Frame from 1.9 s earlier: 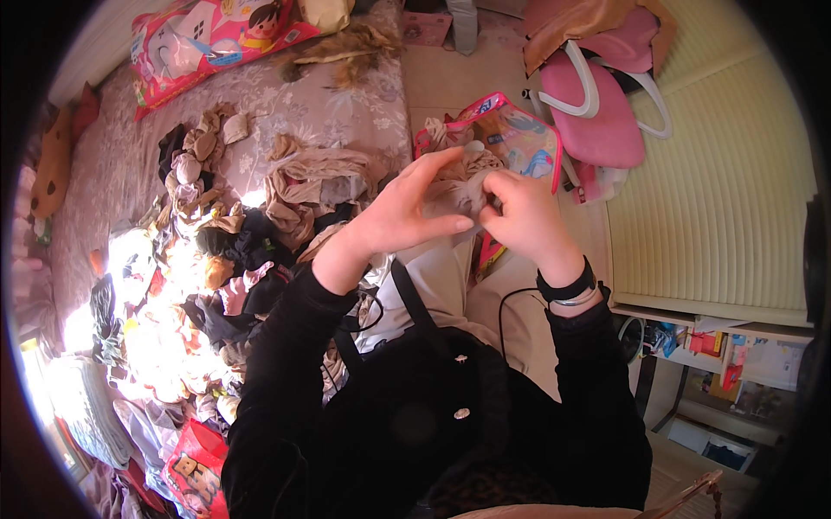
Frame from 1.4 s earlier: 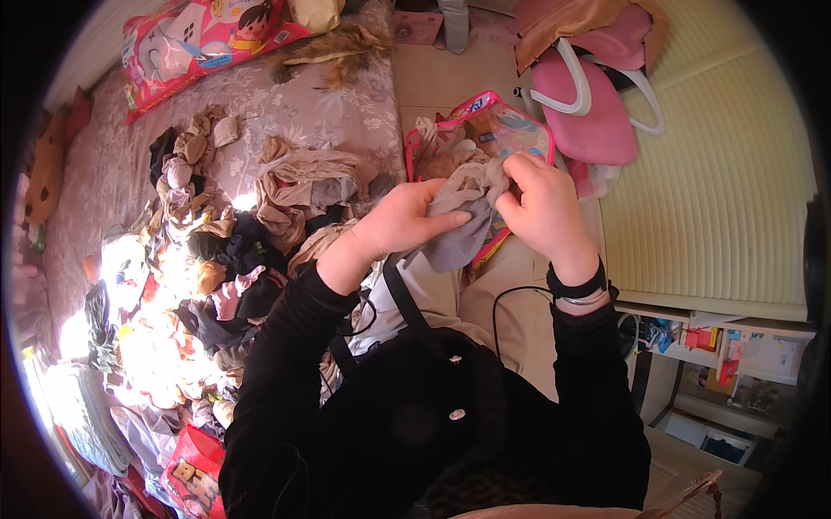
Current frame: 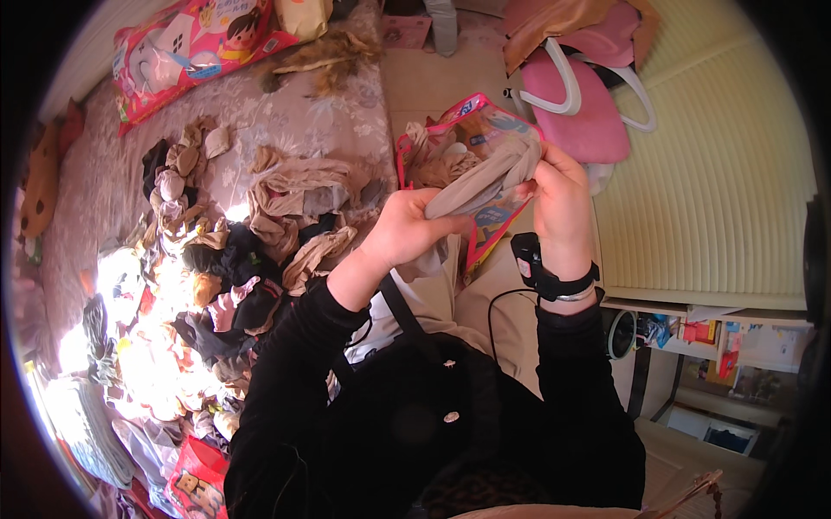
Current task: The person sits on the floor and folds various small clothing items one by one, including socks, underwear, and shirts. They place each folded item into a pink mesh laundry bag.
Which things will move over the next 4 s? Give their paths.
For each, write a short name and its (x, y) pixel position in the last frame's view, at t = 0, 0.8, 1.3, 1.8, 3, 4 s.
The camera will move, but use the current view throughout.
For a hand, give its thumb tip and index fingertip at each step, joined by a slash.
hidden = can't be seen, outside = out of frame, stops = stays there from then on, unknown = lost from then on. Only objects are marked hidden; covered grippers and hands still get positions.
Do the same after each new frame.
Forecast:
sheer taupe stocking: (483, 182) (474, 237) (475, 214) (499, 196) (434, 159) hidden
grey and beige pantyhose: (301, 186) (301, 186) (301, 186) (301, 186) (286, 200) (321, 225)
left hand: (463, 224)/(465, 211) (446, 207)/(469, 212) (467, 201)/(471, 186) (441, 199)/(433, 197) (268, 206)/(243, 196) (325, 246)/(305, 218)
right hand: (526, 159)/(516, 156) (504, 204)/(501, 199) (520, 186)/(520, 175) (567, 147)/(558, 129) (461, 161)/(462, 147) (353, 207)/(342, 221)

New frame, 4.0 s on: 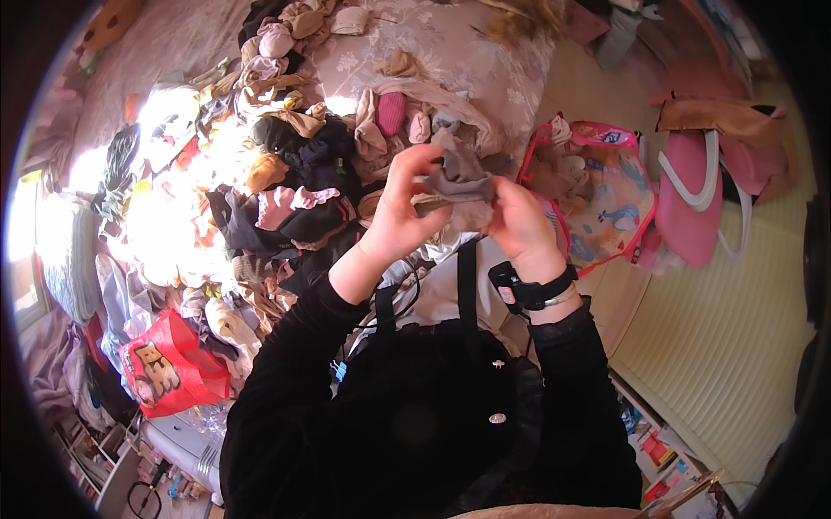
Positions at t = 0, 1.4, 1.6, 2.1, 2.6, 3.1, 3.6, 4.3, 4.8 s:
grey and beige pantyhose: (457, 184) (372, 165) (396, 143) (396, 143) (396, 143) (396, 143) hidden hidden hidden
small lavender-grey sock: hidden (474, 161) (488, 178) (494, 185) (483, 218) (502, 238) (535, 326) (514, 289) (529, 318)
left hand: (438, 201)/(434, 160) (367, 173)/(352, 141) (452, 195)/(460, 153) (400, 153)/(413, 146) (449, 139)/(440, 131) (448, 261)/(455, 233) (536, 340)/(526, 331) (499, 292)/(495, 281) (512, 321)/(512, 309)
right hand: (487, 176)/(467, 183) (493, 159)/(488, 160) (512, 173)/(498, 169) (583, 170)/(573, 169) (492, 206)/(498, 198) (528, 202)/(523, 216) (613, 404)/(617, 386) (334, 469)/(330, 496) (369, 487)/(371, 484)

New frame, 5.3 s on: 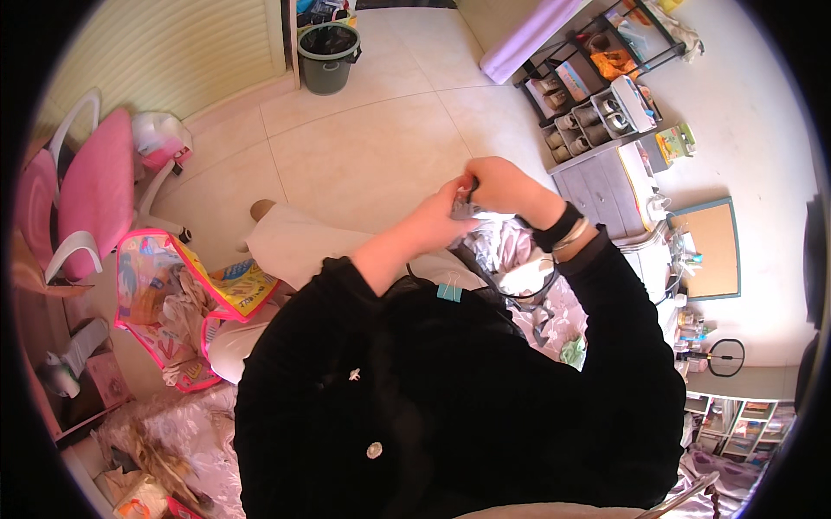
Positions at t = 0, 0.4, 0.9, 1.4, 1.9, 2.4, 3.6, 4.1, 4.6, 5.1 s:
small lavender-grey sock: (461, 204) (433, 261) (427, 304) (291, 218) hidden hidden hidden hidden hidden hidden
dark plastic bag of light clothes: (509, 257) (426, 213) (389, 202) (320, 134) (250, 165) (278, 202) (293, 212) (279, 210) (269, 207) (269, 207)
pair of cream socks: hidden hidden hidden hidden (372, 242) (372, 242) (372, 242) (322, 215) (213, 193) (241, 307)
left hand: (471, 208)/(471, 194) (451, 262)/(430, 267) (450, 304)/(425, 305) (310, 203)/(317, 201) (229, 203)/(234, 210) (254, 239)/(244, 232) (254, 209)/(253, 205) (239, 216)/(233, 212) (231, 208)/(214, 204) (215, 318)/(213, 294)
right hand: (470, 197)/(466, 185) (493, 175)/(520, 155) (357, 139)/(370, 150) (332, 86)/(330, 73) (269, 130)/(280, 113) (304, 161)/(306, 172) (382, 250)/(396, 238) (332, 218)/(330, 210) (242, 199)/(229, 178) (241, 259)/(230, 276)

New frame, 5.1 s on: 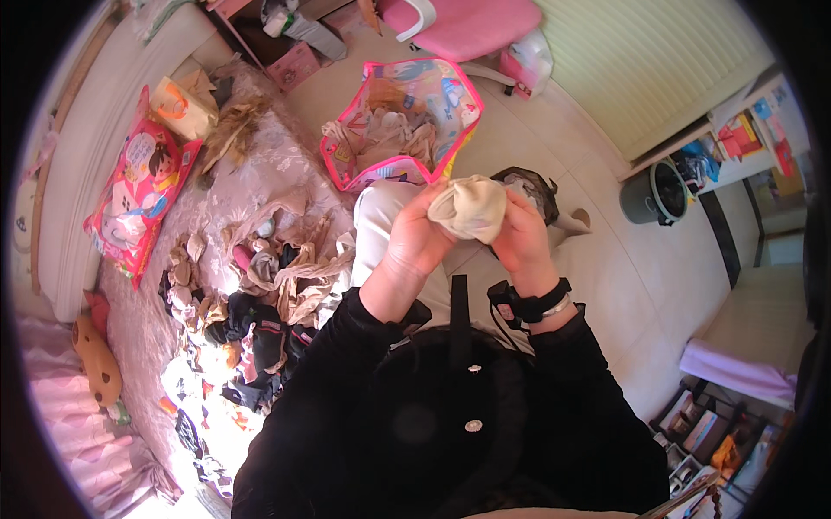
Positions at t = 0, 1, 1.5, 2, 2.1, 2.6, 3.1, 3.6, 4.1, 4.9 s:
pair of cream socks: (469, 209) (430, 134) (493, 172) (452, 197) (444, 194) (534, 214) (503, 194) (501, 192) (501, 191) (506, 250)
left hand: (440, 180)/(462, 173) (401, 166)/(397, 113) (446, 179)/(459, 157) (440, 167)/(458, 170) (437, 163)/(455, 165) (465, 222)/(460, 208) (492, 211)/(496, 178) (491, 226)/(505, 195) (505, 253)/(487, 220) (486, 250)/(488, 234)
right hand: (499, 194)/(479, 186) (561, 153)/(545, 144) (561, 131)/(556, 124) (472, 209)/(481, 145) (446, 226)/(455, 159) (541, 213)/(534, 193) (508, 224)/(514, 185) (519, 210)/(506, 212) (522, 210)/(512, 194) (522, 231)/(513, 236)

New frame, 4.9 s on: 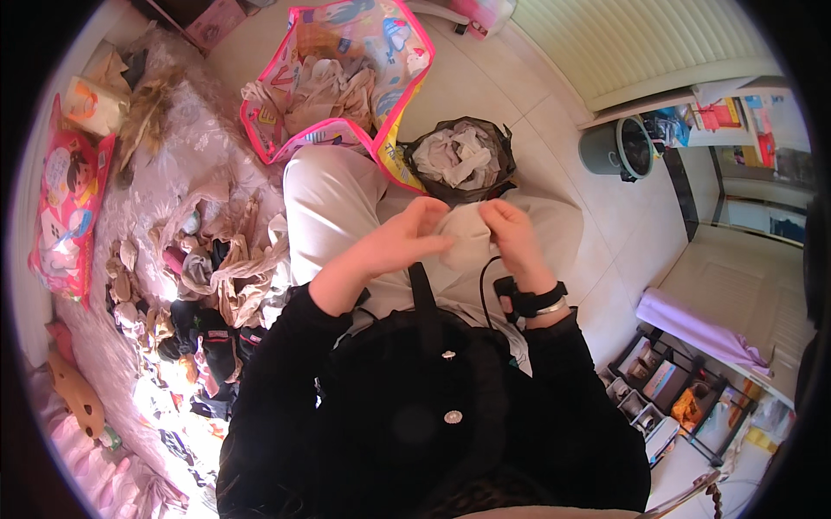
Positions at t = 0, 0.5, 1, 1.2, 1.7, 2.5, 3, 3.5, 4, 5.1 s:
grey and beige pantyhose: (196, 270) (196, 270) (195, 267) (197, 265) (233, 224) (287, 293) (296, 195) (320, 271) (304, 303) (297, 290)
black tights: (183, 324) (183, 324) (183, 324) (183, 324) (183, 324) (183, 324) (183, 324) (183, 324) (183, 327) (104, 150)
left hand: (441, 238)/(442, 214) (284, 330)/(283, 318) (185, 269)/(186, 269) (183, 279)/(186, 275) (200, 288)/(203, 290) (219, 300)/(224, 302) (244, 301)/(248, 300) (185, 319)/(180, 323) (144, 337)/(150, 332) (175, 242)/(162, 217)
right hand: (482, 206)/(471, 209) (454, 158)/(449, 144) (289, 254)/(271, 231) (219, 273)/(195, 235) (239, 188)/(222, 180) (335, 293)/(318, 264) (345, 86)/(333, 73) (320, 266)/(302, 269) (298, 300)/(273, 288) unknown

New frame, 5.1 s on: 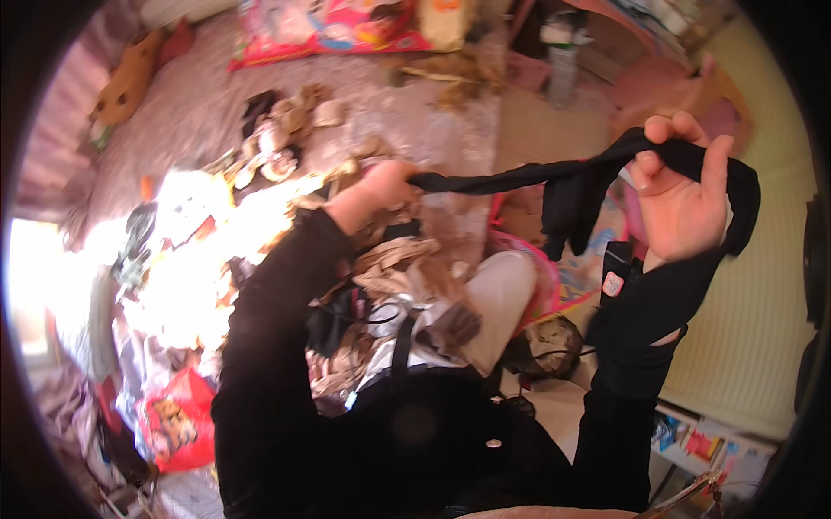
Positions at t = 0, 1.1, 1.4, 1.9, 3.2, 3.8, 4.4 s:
black tights: (584, 175) (658, 207) (671, 207) (692, 277) hidden hidden hidden
tan stockings: (283, 188) (283, 188) (283, 188) (283, 188) (334, 201) (268, 147) (554, 122)
left hand: (414, 189)/(426, 163) (581, 129)/(593, 126) (560, 86)/(550, 99) (580, 297)/(601, 250) (288, 217)/(295, 192) outside (579, 108)/(550, 30)
right hand: (720, 146)/(674, 124) (687, 212)/(678, 195) (683, 242)/(680, 229) (756, 302)/(751, 287) (535, 342)/(538, 324) (505, 270)/(497, 241) (640, 103)/(612, 81)

